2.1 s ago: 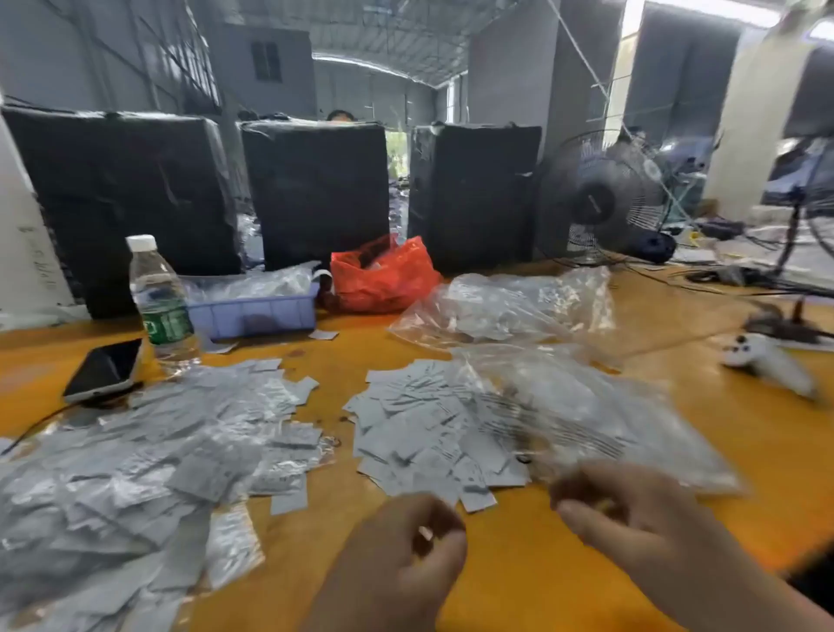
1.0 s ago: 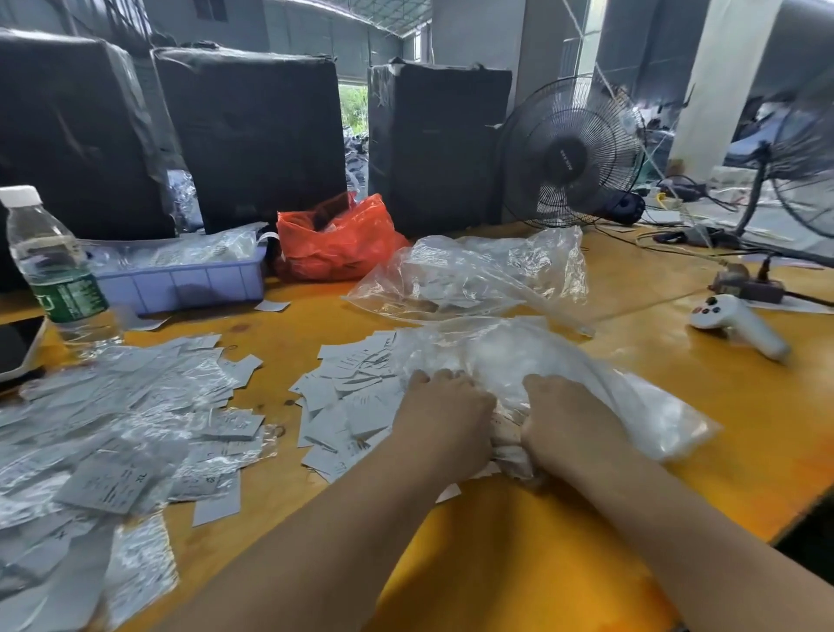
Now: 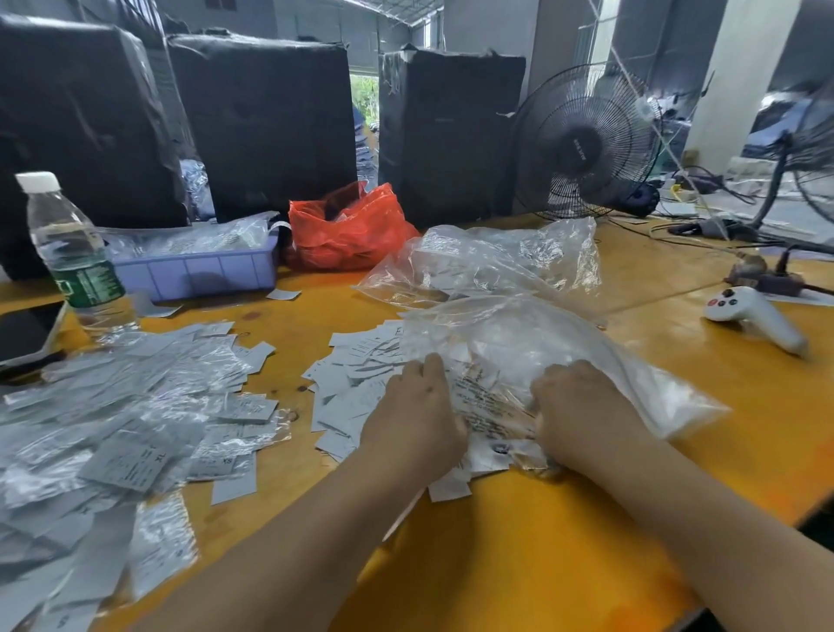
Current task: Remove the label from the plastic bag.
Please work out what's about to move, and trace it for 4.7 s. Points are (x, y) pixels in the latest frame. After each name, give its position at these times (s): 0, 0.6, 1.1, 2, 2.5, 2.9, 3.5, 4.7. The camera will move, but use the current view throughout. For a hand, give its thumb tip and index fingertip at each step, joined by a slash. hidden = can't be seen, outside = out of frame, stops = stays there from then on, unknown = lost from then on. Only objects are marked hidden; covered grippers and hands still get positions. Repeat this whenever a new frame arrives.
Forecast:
large clear plastic bag with printed warning: (547, 365) (545, 368) (547, 365) (413, 387) stops
white XXL size label: hidden hidden hidden (247, 402) (222, 448) (249, 469) (228, 443) (225, 454)
small transparent sleeve: hidden hidden hidden (274, 384) (242, 418) (260, 413) (247, 435) (283, 389)
left hand: (461, 406)/(436, 353) (407, 402)/(396, 399) (404, 425)/(398, 431) (234, 393)/(241, 384) (203, 421)/(243, 421) (251, 426)/(269, 434) (248, 442)/(253, 415) (230, 437)/(259, 446)
right hand: (544, 412)/(536, 402) (526, 388)/(517, 394) (536, 381)/(539, 394) (280, 371)/(266, 366) (253, 442)/(245, 398) (256, 451)/(259, 373) (246, 458)/(255, 434) (284, 398)/(278, 410)

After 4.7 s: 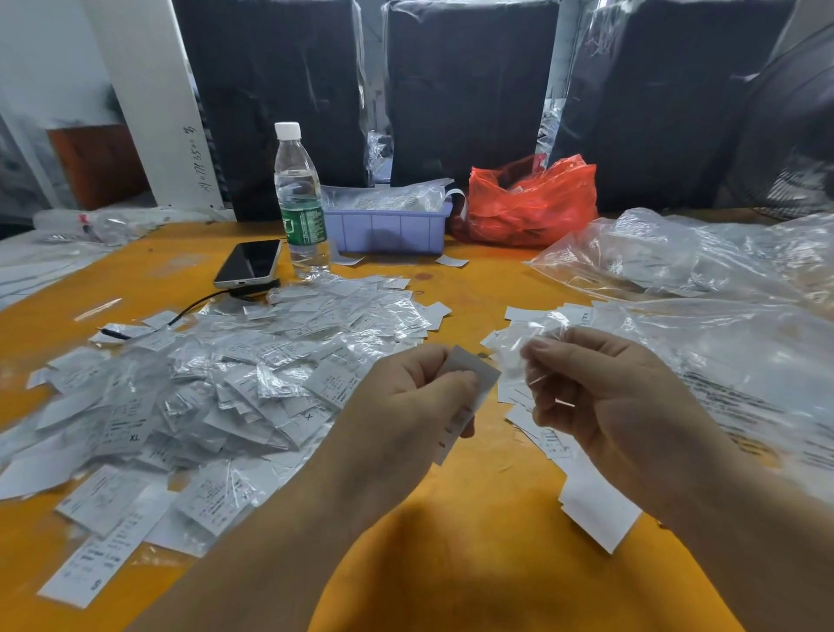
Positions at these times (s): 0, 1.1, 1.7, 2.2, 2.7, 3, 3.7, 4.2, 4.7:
white XXL size label: (463, 397) (464, 413) (459, 391) (468, 401) (480, 379) (486, 377) (505, 369) (518, 377) (485, 388)
small transparent sleeve: (528, 345) (513, 354) (498, 356) (499, 352) (496, 366) (494, 375) (505, 369) (510, 377) (479, 387)
left hand: (474, 382)/(494, 399) (498, 381)/(497, 406) (491, 375)/(480, 377) (519, 382)/(484, 399) (483, 378)/(475, 379) (478, 368)/(471, 355) (457, 366)/(478, 377) (469, 361)/(480, 365) (445, 363)/(448, 388)
right hand: (531, 354)/(515, 367) (497, 384)/(489, 388) (488, 387)/(479, 389) (493, 393)/(480, 361) (498, 386)/(492, 337) (488, 403)/(476, 364) (495, 396)/(481, 377) (486, 400)/(477, 383) (480, 388)/(473, 384)

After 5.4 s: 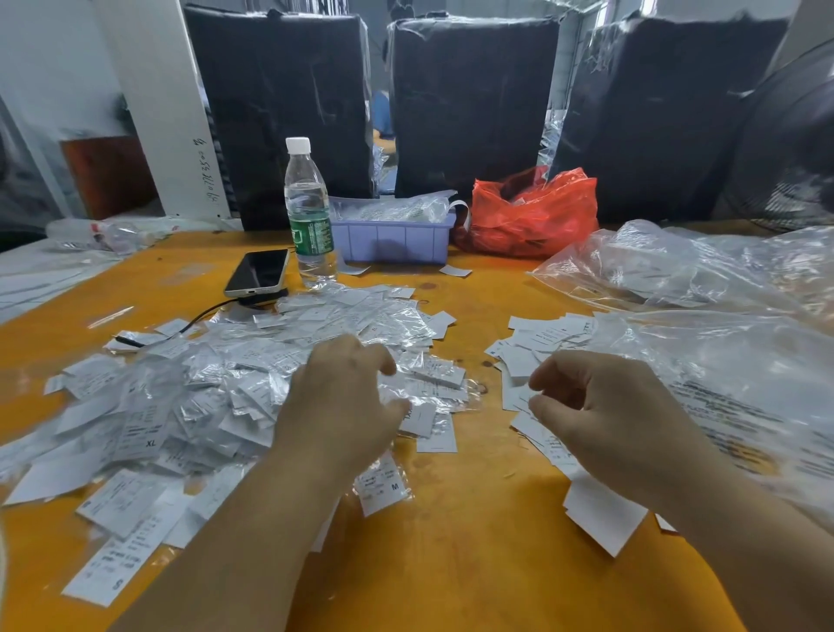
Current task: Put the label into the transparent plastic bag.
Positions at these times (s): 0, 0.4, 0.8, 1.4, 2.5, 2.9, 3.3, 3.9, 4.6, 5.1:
large clear plastic bag with printed warning: (736, 397) (736, 397) outside outside outside outside (730, 405) stops
white XXL size label: (424, 406) (388, 410) (388, 410) (388, 410) (388, 410) (388, 410) (388, 410) hidden hidden hidden
small transparent sleeve: (416, 403) (378, 406) (378, 406) (378, 406) (378, 406) (378, 406) (378, 406) hidden hidden hidden
white XS size label: hidden hidden hidden hidden hidden hidden (590, 364) (453, 352) (484, 379) (449, 351)
small transparent sleeve: hidden hidden hidden hidden hidden hidden (674, 337) (466, 343) (517, 353) (523, 341)
left hand: (406, 385)/(394, 359) (557, 424)/(550, 409) (581, 414)/(575, 409) (614, 419)/(614, 385) (611, 419)/(626, 415) (626, 408)/(634, 406) (575, 352)/(587, 344) (448, 320)/(480, 356) (478, 369)/(485, 382) (462, 367)/(462, 313)
right hand: (533, 392)/(524, 384) (579, 386)/(549, 370) (700, 406)/(673, 404) (697, 424)/(695, 412) (732, 429)/(720, 414) (724, 410)/(691, 370) (713, 349)/(680, 311) (476, 367)/(483, 326) (498, 374)/(510, 389) (520, 354)/(522, 367)

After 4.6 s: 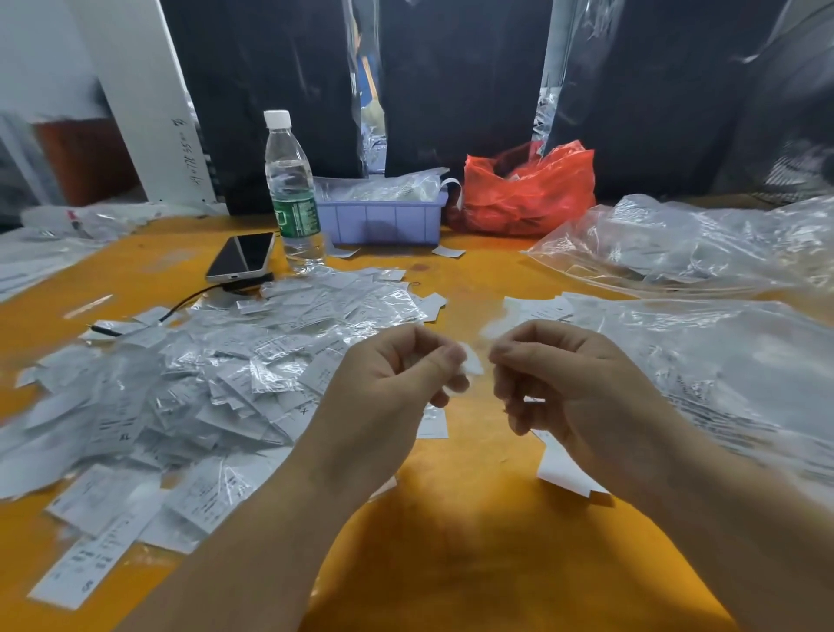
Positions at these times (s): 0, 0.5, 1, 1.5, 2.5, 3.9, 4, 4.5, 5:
white XS size label: (467, 361) (429, 332) (454, 340) (461, 345) (443, 347) (433, 341) (437, 340) (453, 344) (455, 343)
small transparent sleeve: (502, 332) (507, 319) (521, 324) (520, 327) (513, 339) (493, 345) (492, 345) (488, 352) (472, 345)
left hand: (460, 350)/(468, 364) (443, 348)/(442, 291) (462, 363)/(483, 358) (457, 344)/(494, 348) (464, 361)/(467, 347) (465, 359)/(458, 343) (457, 356)/(456, 341) (478, 358)/(478, 345) (487, 352)/(494, 347)
right hand: (482, 355)/(494, 371) (504, 333)/(507, 348) (516, 332)/(502, 334) (505, 346)/(503, 342) (492, 365)/(469, 359) (493, 351)/(483, 358) (490, 364)/(474, 365) (487, 371)/(464, 369) (489, 358)/(465, 362)

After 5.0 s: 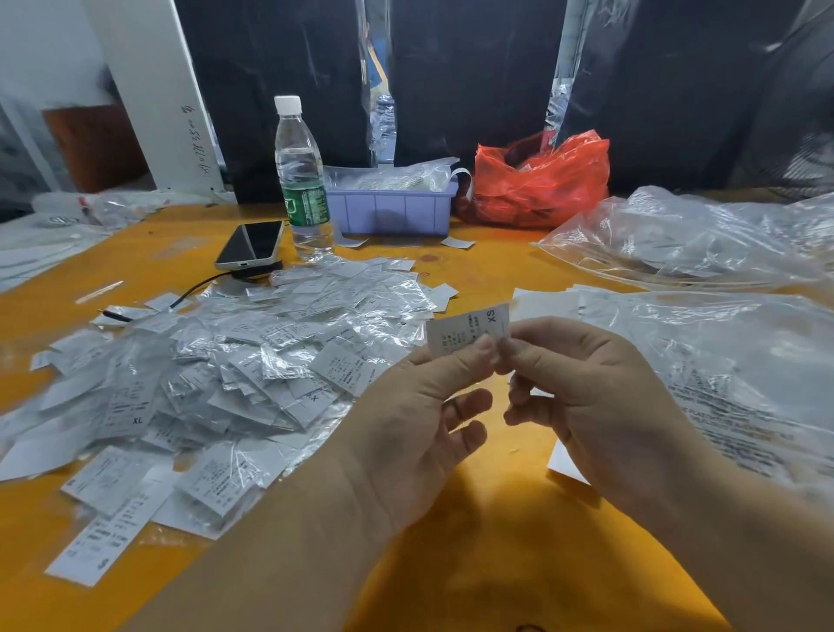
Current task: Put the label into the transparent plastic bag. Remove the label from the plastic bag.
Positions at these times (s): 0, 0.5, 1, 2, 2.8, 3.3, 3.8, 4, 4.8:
white XS size label: (468, 332) (504, 341) (499, 340) (503, 354) (410, 372) hidden hidden hidden (363, 404)
small transparent sleeve: (485, 335) (503, 344) (496, 343) (497, 354) (410, 372) hidden hidden hidden (363, 412)
left hand: (500, 342)/(506, 338) (488, 343)/(499, 346) (467, 344)/(473, 359) (486, 335)/(474, 358) (404, 331)/(404, 331) (415, 364)/(417, 340) (420, 358)/(440, 355) (450, 379)/(476, 378) (480, 398)/(504, 396)
right hand: (502, 348)/(477, 352) (491, 358)/(471, 355) (508, 345)/(477, 342) (491, 362)/(476, 356) (494, 372)/(485, 340) (543, 374)/(520, 343) (536, 388)/(506, 353) (551, 395)/(525, 349) (557, 393)/(507, 335)

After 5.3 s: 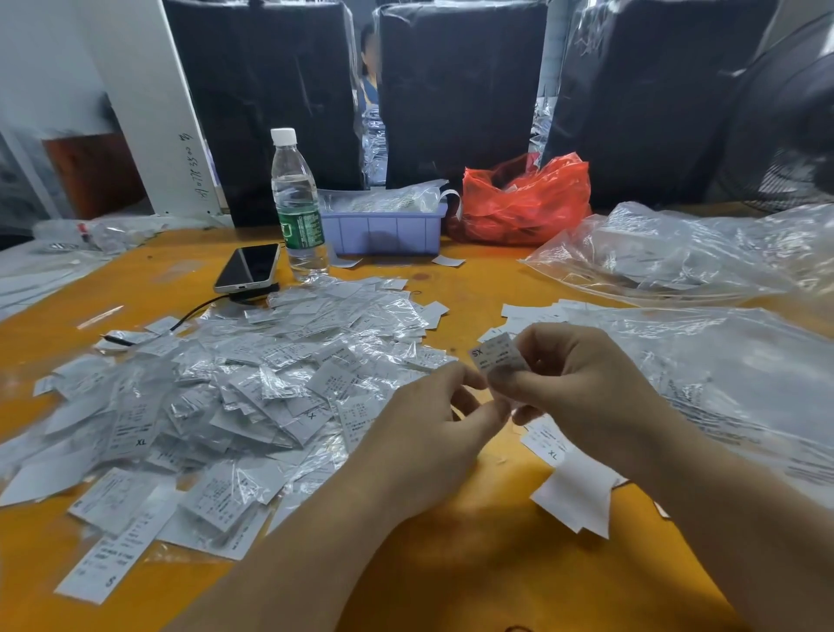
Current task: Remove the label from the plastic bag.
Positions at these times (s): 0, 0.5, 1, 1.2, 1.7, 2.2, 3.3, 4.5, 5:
large clear plastic bag with printed warning: (723, 391) (723, 391) (833, 427) (833, 423) (691, 394) stops
white XS size label: (498, 357) (531, 377) (617, 489) (621, 496) (570, 372) (432, 370) (448, 374) (460, 398) (462, 398)
small transparent sleeve: hidden hidden hidden hidden (623, 377) (481, 349) (499, 330) (500, 338) (499, 340)
left hand: (511, 397)/(506, 389) (514, 380)/(541, 398) (661, 417)/(635, 470) (655, 418)/(642, 476) (560, 369)/(536, 392) (423, 359)/(438, 366) (441, 363)/(456, 363) (461, 403)/(470, 362) (470, 402)/(476, 367)
right hand: (483, 377)/(491, 375) (569, 345)/(567, 369) (747, 441)/(751, 443) (733, 446)/(739, 447) (618, 355)/(611, 366) (471, 362)/(475, 349) (483, 374)/(490, 372) (476, 364)/(482, 375) (470, 373)/(476, 391)

